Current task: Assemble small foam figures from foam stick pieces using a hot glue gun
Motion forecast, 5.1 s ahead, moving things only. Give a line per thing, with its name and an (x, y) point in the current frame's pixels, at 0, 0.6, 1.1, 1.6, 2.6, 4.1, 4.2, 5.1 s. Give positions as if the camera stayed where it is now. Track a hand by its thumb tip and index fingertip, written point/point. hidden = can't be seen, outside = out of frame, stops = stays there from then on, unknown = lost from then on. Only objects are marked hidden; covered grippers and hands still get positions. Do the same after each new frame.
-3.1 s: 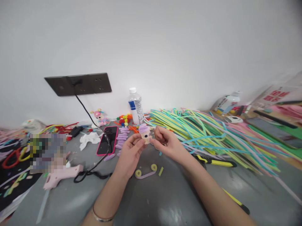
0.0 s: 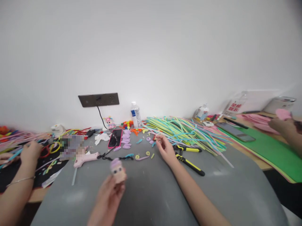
small peach figure with purple hair: hidden (140, 162) (143, 161) (134, 165) (145, 152) stops
purple strip with yellow coiled ends: (143, 158) (143, 158) (145, 153) (141, 156) (147, 145) stops
right hand: (156, 142)/(155, 139) (150, 157)/(145, 149) (154, 153)/(146, 143) (145, 154)/(138, 148) (156, 141)/(155, 132) (167, 133)/(168, 131) (164, 135)/(166, 131) (154, 147)/(152, 139)

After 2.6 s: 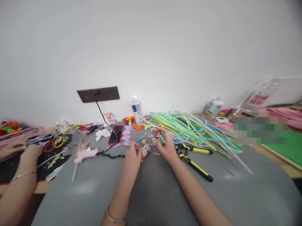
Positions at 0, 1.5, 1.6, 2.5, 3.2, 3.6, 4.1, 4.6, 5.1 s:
small peach figure with purple hair: (145, 151) (145, 150) (145, 150) (145, 150) (126, 143) (89, 147) (86, 152) (124, 120) (136, 126)
pink hot glue gun: (83, 154) (83, 154) (83, 154) (83, 154) (83, 154) (83, 154) (114, 144) (155, 130) (159, 134)
right hand: (157, 139)/(156, 129) (170, 131)/(172, 128) (166, 132)/(168, 129) (156, 145)/(153, 136) (156, 137)/(154, 132) (97, 146)/(95, 146) unknown

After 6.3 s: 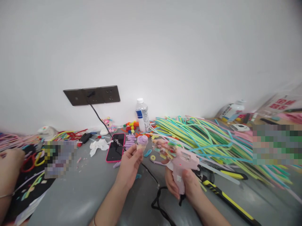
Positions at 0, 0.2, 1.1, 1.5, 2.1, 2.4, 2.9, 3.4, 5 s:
small peach figure with purple hair: (142, 143) (143, 143) (146, 146) (145, 145) (144, 145) (143, 145) (146, 147) (146, 147) (119, 171)
pink hot glue gun: (181, 160) (180, 161) (178, 163) (179, 162) (179, 162) (181, 160) (183, 164) (183, 165) (78, 190)
left hand: (144, 149)/(141, 147) (144, 149)/(144, 151) (146, 151)/(147, 155) (145, 151)/(147, 155) (145, 151)/(146, 155) (142, 150)/(146, 153) (144, 152)/(147, 156) (144, 153)/(147, 156) (123, 180)/(127, 175)
right hand: (185, 171)/(162, 168) (184, 172)/(161, 167) (180, 174)/(163, 173) (179, 173)/(164, 172) (179, 172)/(163, 169) (181, 169)/(164, 169) (186, 177)/(163, 168) (186, 178)/(164, 171) (147, 183)/(141, 176)

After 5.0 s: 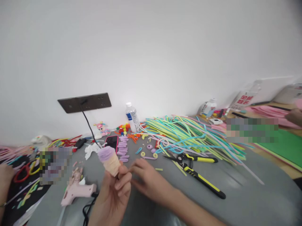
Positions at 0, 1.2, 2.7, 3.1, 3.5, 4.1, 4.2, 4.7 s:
small peach figure with purple hair: (109, 161) (135, 156) (143, 165) (144, 165) (144, 165) (144, 164) (144, 164) (132, 156)
purple strip with yellow coiled ends: (149, 158) (147, 160) (150, 166) (150, 166) (150, 165) (150, 165) (150, 164) (133, 152)
left hand: (112, 167)/(117, 165) (135, 161)/(138, 162) (139, 169)/(139, 165) (138, 170)/(139, 166) (138, 170)/(139, 166) (138, 170)/(139, 167) (138, 169)/(138, 167) (132, 162)/(134, 163)
right hand: (137, 175)/(132, 169) (155, 162)/(154, 162) (157, 169)/(157, 170) (157, 169)/(157, 170) (156, 169)/(156, 170) (156, 169)/(156, 169) (155, 169)/(156, 168) (157, 147)/(156, 146)

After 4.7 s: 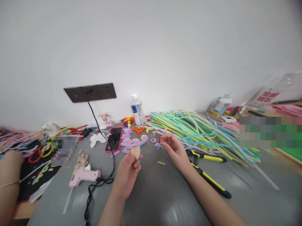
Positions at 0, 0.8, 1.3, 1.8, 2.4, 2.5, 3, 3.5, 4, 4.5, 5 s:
small peach figure with purple hair: (135, 148) (139, 149) (139, 150) (139, 150) (140, 151) (140, 151) (140, 151) (140, 151) (140, 152) stops
purple strip with yellow coiled ends: (137, 144) (139, 145) (139, 147) (139, 146) (140, 148) (140, 148) (140, 148) (140, 148) (141, 149) stops
left hand: (135, 153)/(137, 155) (140, 154)/(140, 156) (139, 155)/(141, 158) (139, 156)/(142, 156) (141, 156)/(143, 155) (141, 156)/(143, 155) (141, 157)/(143, 155) (140, 156)/(143, 155) (141, 157)/(143, 157) (142, 157)/(144, 157) (143, 159)/(144, 159)
right hand: (162, 141)/(160, 139) (144, 143)/(146, 145) (144, 143)/(146, 145) (144, 143)/(147, 146) (145, 144)/(148, 147) (145, 144)/(148, 147) (145, 144)/(148, 148) stops

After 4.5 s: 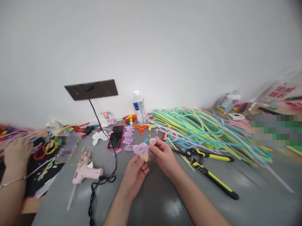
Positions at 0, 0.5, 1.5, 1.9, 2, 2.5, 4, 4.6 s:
small peach figure with purple hair: (144, 151) (144, 152) (138, 150) (144, 156) (145, 158) (146, 162) (147, 161) (145, 153)
purple strip with yellow coiled ends: (144, 148) (145, 149) (145, 145) (153, 154) (153, 156) (151, 159) (152, 158) (151, 148)
left hand: (145, 156)/(147, 156) (145, 158)/(147, 157) (141, 155)/(134, 152) (138, 161)/(136, 156) (139, 164)/(139, 160) (140, 167)/(141, 168) (143, 164)/(145, 161) (141, 158)/(139, 154)
right hand: (148, 145)/(149, 147) (148, 145)/(149, 147) (151, 143)/(148, 141) (166, 134)/(162, 134) (169, 134)/(166, 133) (168, 137)/(165, 136) stops

